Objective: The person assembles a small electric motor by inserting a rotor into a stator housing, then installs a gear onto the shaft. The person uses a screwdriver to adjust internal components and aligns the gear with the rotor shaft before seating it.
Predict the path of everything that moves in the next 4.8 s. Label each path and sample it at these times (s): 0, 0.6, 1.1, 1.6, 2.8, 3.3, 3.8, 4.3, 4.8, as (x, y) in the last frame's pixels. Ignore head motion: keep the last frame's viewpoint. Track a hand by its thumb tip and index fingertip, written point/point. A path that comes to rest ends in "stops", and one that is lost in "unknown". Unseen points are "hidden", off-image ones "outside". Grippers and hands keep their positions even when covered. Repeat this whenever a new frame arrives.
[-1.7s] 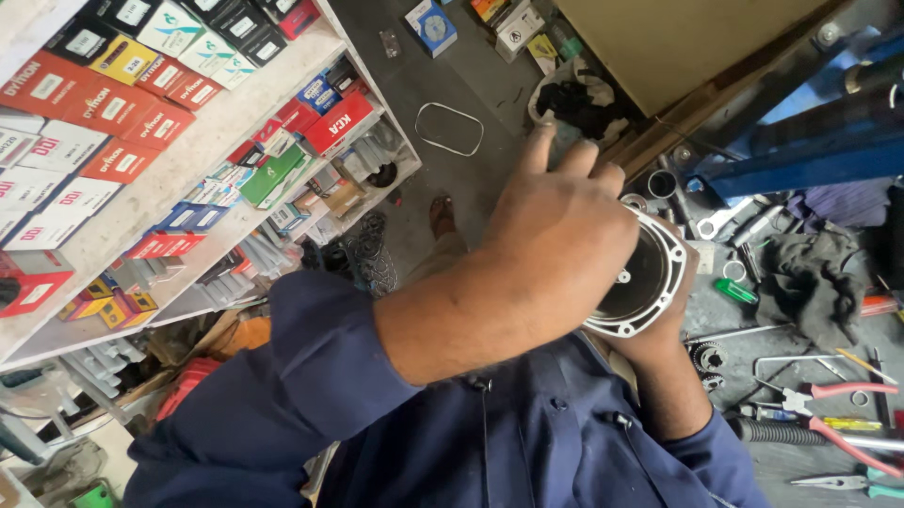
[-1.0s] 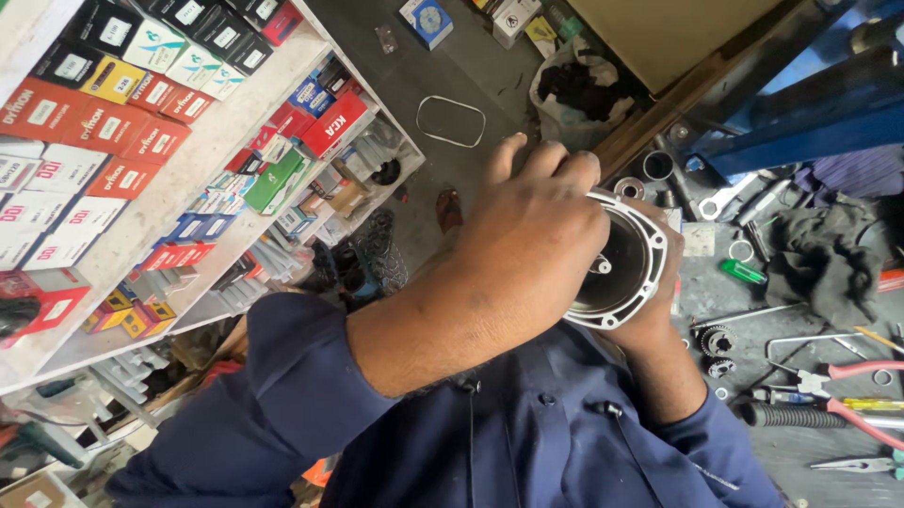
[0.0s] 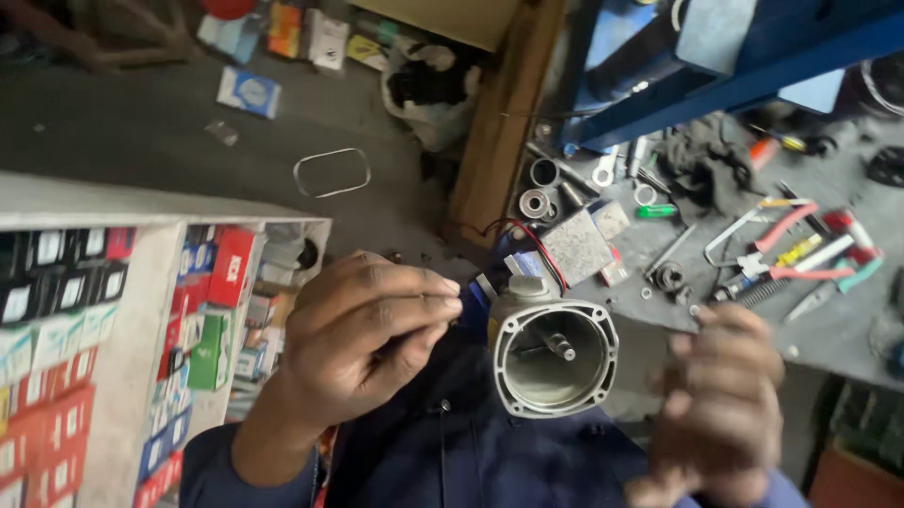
small metal pin: hidden hidden hidden hidden (563, 388) (569, 401) (573, 394) (571, 411) (590, 401)
left hand: (454, 324)/(454, 304) (415, 292)/(418, 281) (427, 316)/(435, 305) (428, 300)/(433, 291) (525, 383)/(548, 349) (558, 420)/(563, 392) (569, 408)/(574, 392) (564, 424)/(566, 419) (581, 432)/(581, 421)
right hand: (602, 474)/(656, 381) (512, 415)/(526, 370) (502, 424)/(532, 387) (493, 395)/(532, 368) (548, 441)/(567, 416) (552, 407)/(581, 424) (575, 391)/(599, 376) (577, 405)/(595, 392) (589, 393)/(604, 379)

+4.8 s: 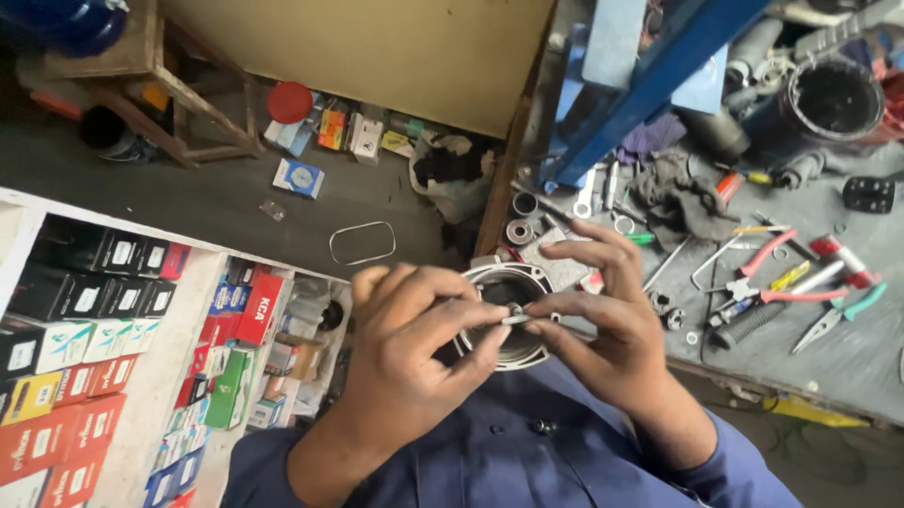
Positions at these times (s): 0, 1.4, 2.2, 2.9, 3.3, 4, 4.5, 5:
small metal pin: (516, 319) (446, 382) (482, 316) (492, 323) (498, 326) hidden hidden hidden
left hand: (502, 334)/(495, 315) (426, 380)/(439, 365) (496, 331)/(491, 313) (498, 337)/(486, 317) (496, 342)/(479, 337) (493, 328)/(490, 334) (495, 322)/(494, 332) (509, 323)/(505, 332)
right hand: (527, 331)/(533, 309) (459, 400)/(459, 418) (480, 359)/(528, 257) (511, 337)/(510, 316) (521, 351)/(509, 303) (520, 361)/(516, 268) (520, 360)/(518, 267) (517, 366)/(521, 268)

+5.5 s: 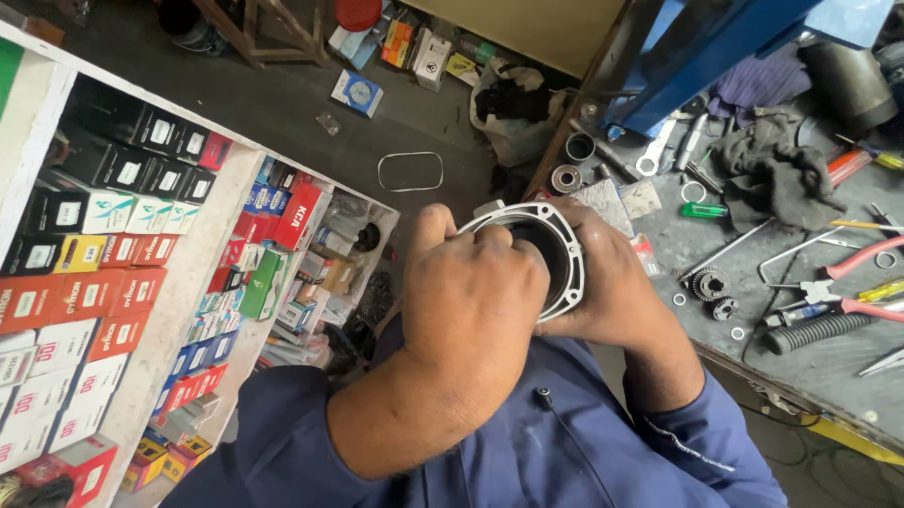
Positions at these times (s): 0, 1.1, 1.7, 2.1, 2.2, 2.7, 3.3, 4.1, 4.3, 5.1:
silver metal motor housing: (537, 261) (531, 264) (532, 264) (533, 263) (535, 263) (536, 261) (516, 302) (515, 302) (522, 305) (528, 310)
left hand: (516, 273)/(510, 279) (502, 267)/(499, 282) (511, 266)/(505, 285) (501, 262)/(498, 280) (501, 262)/(497, 282) (507, 263)/(504, 279) (567, 271)/(588, 247) (569, 259)/(600, 257) (559, 255)/(594, 241) (553, 253)/(655, 234)
right hand: (519, 324)/(545, 208) (520, 319)/(545, 212) (521, 320)/(546, 210) (519, 319)/(545, 209) (520, 318)/(547, 205) (519, 316)/(541, 206) (529, 306)/(547, 231) (562, 301)/(575, 252) (566, 289)/(580, 245) (588, 291)/(619, 254)

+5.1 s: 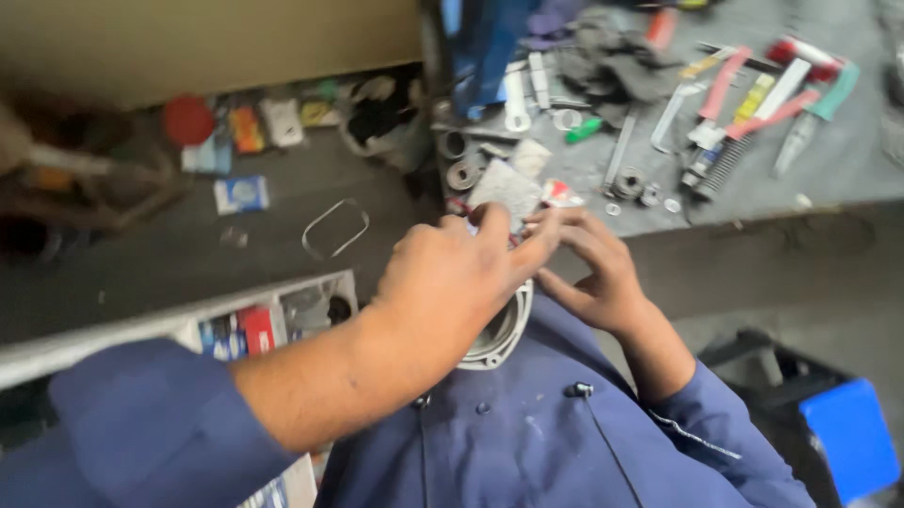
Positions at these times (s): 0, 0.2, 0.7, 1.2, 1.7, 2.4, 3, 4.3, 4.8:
silver metal motor housing: (497, 327) (488, 338) (484, 328) (468, 307) (468, 307) (469, 299) (468, 303) (498, 342) (504, 350)
large dark steel gear: (629, 185) (629, 185) (629, 185) (634, 184) (638, 181) (595, 249) (504, 283) (640, 257) (739, 268)
left hand: (486, 273)/(550, 211) (504, 275)/(562, 224) (481, 284)/(576, 223) (514, 322)/(564, 180) (397, 353)/(378, 339) (408, 268)/(426, 277) (409, 297)/(410, 275) (483, 306)/(566, 267) (512, 301)/(588, 271)
right hand: (535, 272)/(537, 231) (548, 296)/(558, 254) (609, 282)/(624, 283) (638, 200)/(649, 159) (640, 200)/(630, 167) (611, 296)/(586, 236) (484, 328)/(466, 272) (641, 294)/(676, 243) (746, 296)/(785, 261)

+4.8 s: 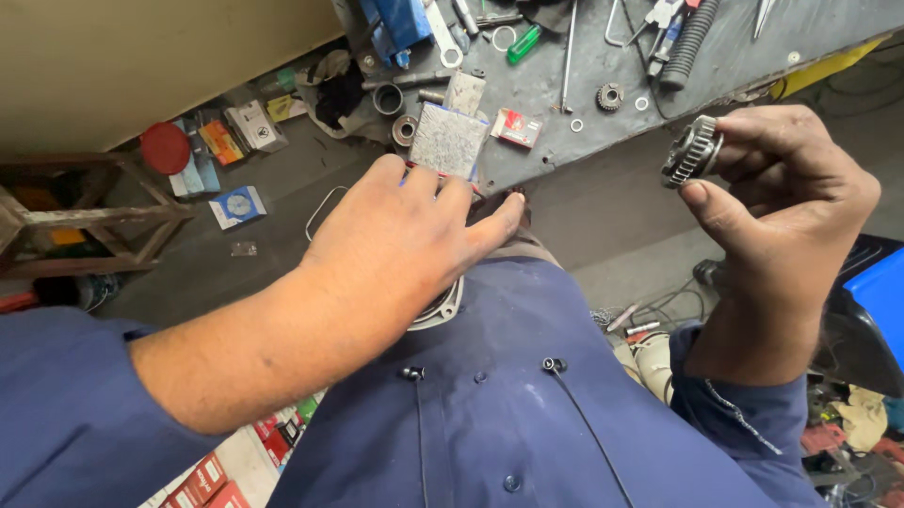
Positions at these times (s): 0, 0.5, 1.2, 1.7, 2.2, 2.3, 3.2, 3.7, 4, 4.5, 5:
silver metal motor housing: (441, 303) (436, 303) (429, 291) (442, 271) (446, 263) (448, 260) (450, 265) (424, 263) (422, 271) (431, 269) (414, 265)
large dark steel gear: (692, 152) (688, 162) (548, 245) (559, 188) (541, 190) (543, 190) (536, 189) (528, 202) (531, 230) (562, 260) hidden
left hand: (439, 251)/(512, 199) (436, 245)/(517, 195) (413, 236)/(464, 170) (394, 231)/(415, 142) (395, 235)/(406, 121) (394, 230)/(402, 115) (395, 240)/(411, 108) (371, 255)/(393, 135) (368, 246)/(424, 157) (376, 255)/(431, 138) (363, 306)/(336, 189)
right hand: (686, 182)/(727, 130) (682, 190)/(719, 144) (562, 263)/(552, 220) (579, 203)/(557, 165) (562, 194)/(529, 171) (566, 192)/(530, 171) (560, 193)/(526, 170) (548, 215)/(523, 180) (545, 248)/(531, 206) (578, 276)/(568, 236) (502, 344)/(499, 247)

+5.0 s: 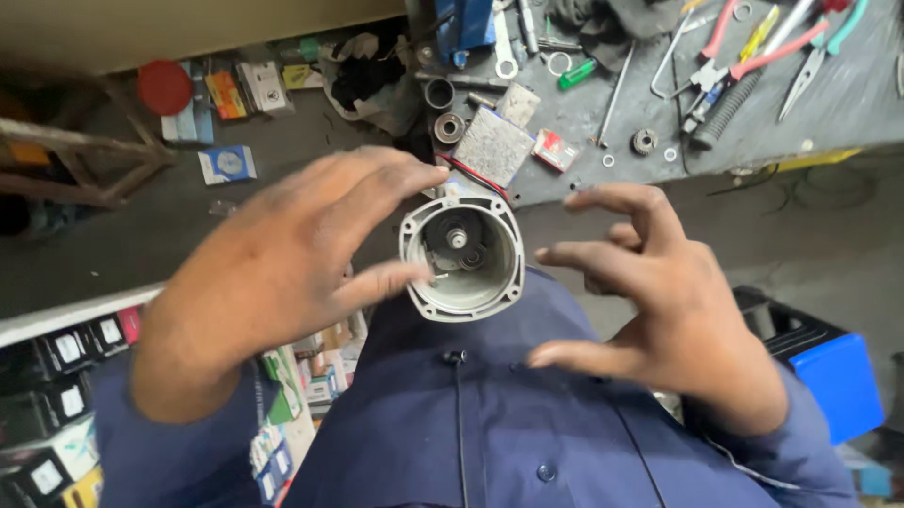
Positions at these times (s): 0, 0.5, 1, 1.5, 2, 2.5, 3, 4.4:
silver metal motor housing: (460, 258) (460, 258) (460, 258) (460, 258) (460, 258) (477, 292) (473, 289) (468, 283)
large dark steel gear: hidden hidden hidden hidden hidden (685, 305) (723, 277) (728, 261)
left hand: (425, 289)/(431, 169) (426, 323)/(401, 181) (441, 242)/(478, 156) (442, 199)/(468, 132) (449, 261)/(512, 177) (495, 235)/(573, 194) (499, 220)/(583, 194) (488, 222)/(575, 199)
right hand: (549, 352)/(563, 259) (488, 333)/(501, 261) (517, 342)/(520, 300) (513, 343)/(518, 288) (543, 377)/(488, 288) (650, 357)/(598, 290) (691, 313)/(657, 265) (697, 295)/(667, 253)

